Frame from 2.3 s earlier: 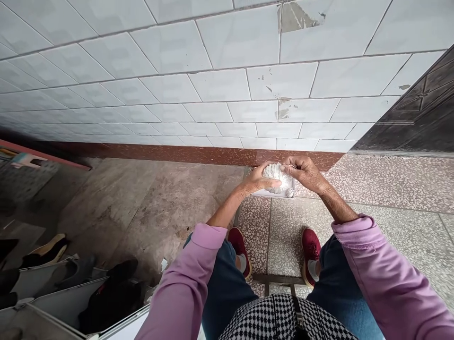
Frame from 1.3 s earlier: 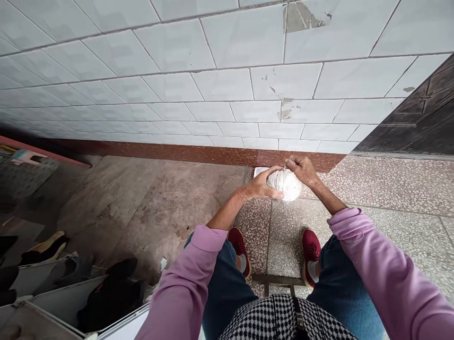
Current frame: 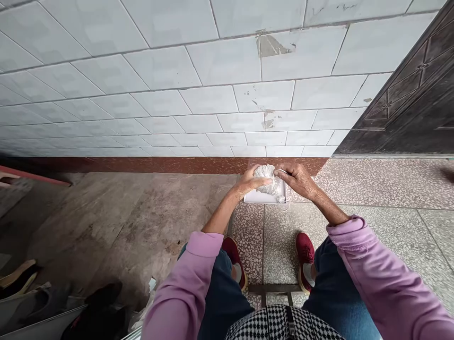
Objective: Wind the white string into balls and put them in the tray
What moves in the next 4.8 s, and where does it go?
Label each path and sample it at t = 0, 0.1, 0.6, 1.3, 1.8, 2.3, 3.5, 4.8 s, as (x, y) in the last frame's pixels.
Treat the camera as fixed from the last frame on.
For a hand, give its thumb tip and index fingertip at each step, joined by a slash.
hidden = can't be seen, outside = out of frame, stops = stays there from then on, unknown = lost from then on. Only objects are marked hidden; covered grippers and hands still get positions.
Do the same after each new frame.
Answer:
large white string ball: (266, 178) (266, 180) (272, 184) (271, 176) (258, 161) (259, 166) (271, 177) (263, 173)
left hand: (272, 181)/(268, 169) (272, 181)/(269, 170) (275, 189)/(276, 172) (272, 175)/(274, 165) (252, 157)/(257, 156) (265, 168)/(256, 161) (269, 175)/(273, 169) (266, 172)/(260, 163)
right hand: (273, 171)/(278, 180) (272, 170)/(277, 179) (272, 166)/(278, 173) (276, 157)/(287, 165) (265, 168)/(272, 174) (261, 179)/(268, 186) (274, 159)/(287, 169) (268, 163)/(278, 173)

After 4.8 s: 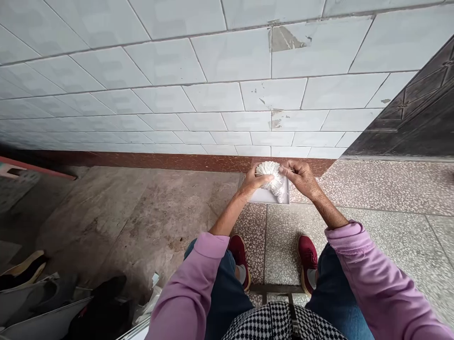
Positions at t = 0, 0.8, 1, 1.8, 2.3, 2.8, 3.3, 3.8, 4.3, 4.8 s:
large white string ball: (269, 175) (273, 180) (263, 168) (261, 167) (268, 174) (269, 176) (255, 166) (270, 176) (270, 174) (275, 178)
left hand: (273, 175)/(266, 164) (267, 178)/(273, 176) (251, 162)/(264, 159) (271, 174)/(257, 159) (276, 179)/(271, 164) (261, 174)/(272, 170) (258, 166)/(254, 159) (274, 178)/(271, 166) (274, 172)/(273, 168) (277, 178)/(275, 169)
right hand: (275, 167)/(286, 177) (277, 162)/(289, 171) (274, 165)/(282, 175) (270, 173)/(275, 181) (271, 164)/(275, 172) (279, 160)/(285, 167) (263, 181)/(266, 188) (278, 166)/(287, 177) (276, 167)/(280, 177) (279, 162)/(285, 171)

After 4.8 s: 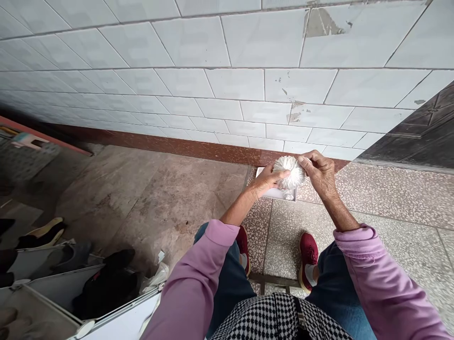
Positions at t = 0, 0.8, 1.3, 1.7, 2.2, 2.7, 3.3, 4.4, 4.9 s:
large white string ball: (289, 173) (288, 167) (273, 156) (284, 170) (282, 166) (290, 175) (274, 159) (291, 186) (274, 161)
left hand: (292, 172)/(289, 164) (279, 163)/(286, 161) (279, 160)/(268, 151) (286, 173)/(284, 161) (290, 167)/(279, 158) (285, 170)/(286, 172) (280, 162)/(270, 152) (291, 187)/(299, 176) (274, 156)/(273, 154)
right hand: (297, 156)/(301, 166) (297, 158)/(298, 164) (278, 176)/(281, 185) (293, 162)/(301, 173) (296, 159)/(303, 169) (297, 158)/(302, 169) (286, 176)/(291, 186) (292, 168)/(300, 172) (281, 172)/(289, 181)

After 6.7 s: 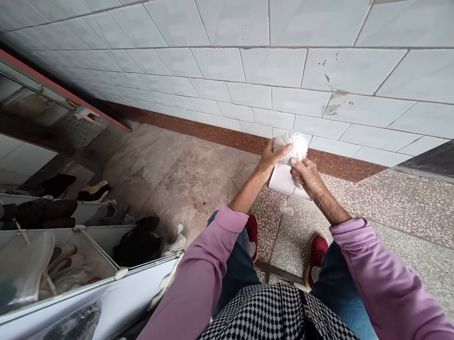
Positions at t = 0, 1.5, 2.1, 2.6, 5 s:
large white string ball: (291, 147) (308, 171) (304, 165) (289, 149) hidden
left hand: (293, 144)/(286, 141) (306, 166)/(308, 160) (294, 153)/(307, 154) (280, 141)/(284, 139) unknown
right hand: (289, 158)/(300, 164) (321, 155)/(326, 163) (319, 152)/(327, 163) (292, 172)/(291, 178) unknown

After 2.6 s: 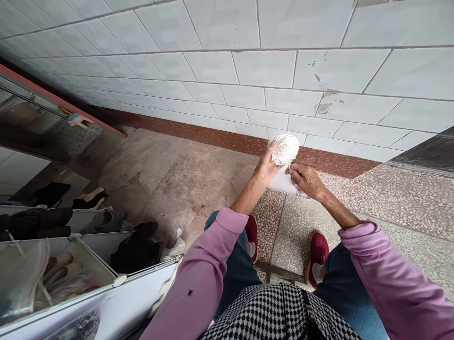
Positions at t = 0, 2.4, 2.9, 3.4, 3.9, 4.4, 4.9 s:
large white string ball: (284, 148) hidden hidden (299, 143) (291, 153) (304, 176) (309, 184)

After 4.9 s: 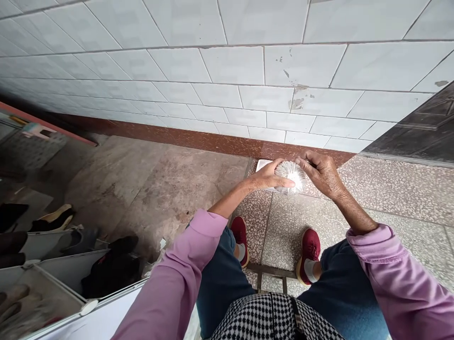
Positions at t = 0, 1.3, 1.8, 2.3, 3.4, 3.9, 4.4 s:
large white string ball: (289, 178) (281, 150) (291, 182) (274, 148) (279, 151) (284, 168) (288, 178)
left hand: (292, 184)/(292, 165) (291, 159)/(277, 139) (297, 184)/(297, 172) (261, 140)/(276, 135) (272, 142)/(282, 136) (292, 173)/(282, 158) (284, 172)/(293, 161)
right hand: (293, 157)/(302, 169) (283, 176)/(286, 185) (303, 159)/(307, 170) (290, 165)/(293, 175) (292, 166)/(296, 176) (299, 167)/(304, 178) (302, 159)/(309, 169)

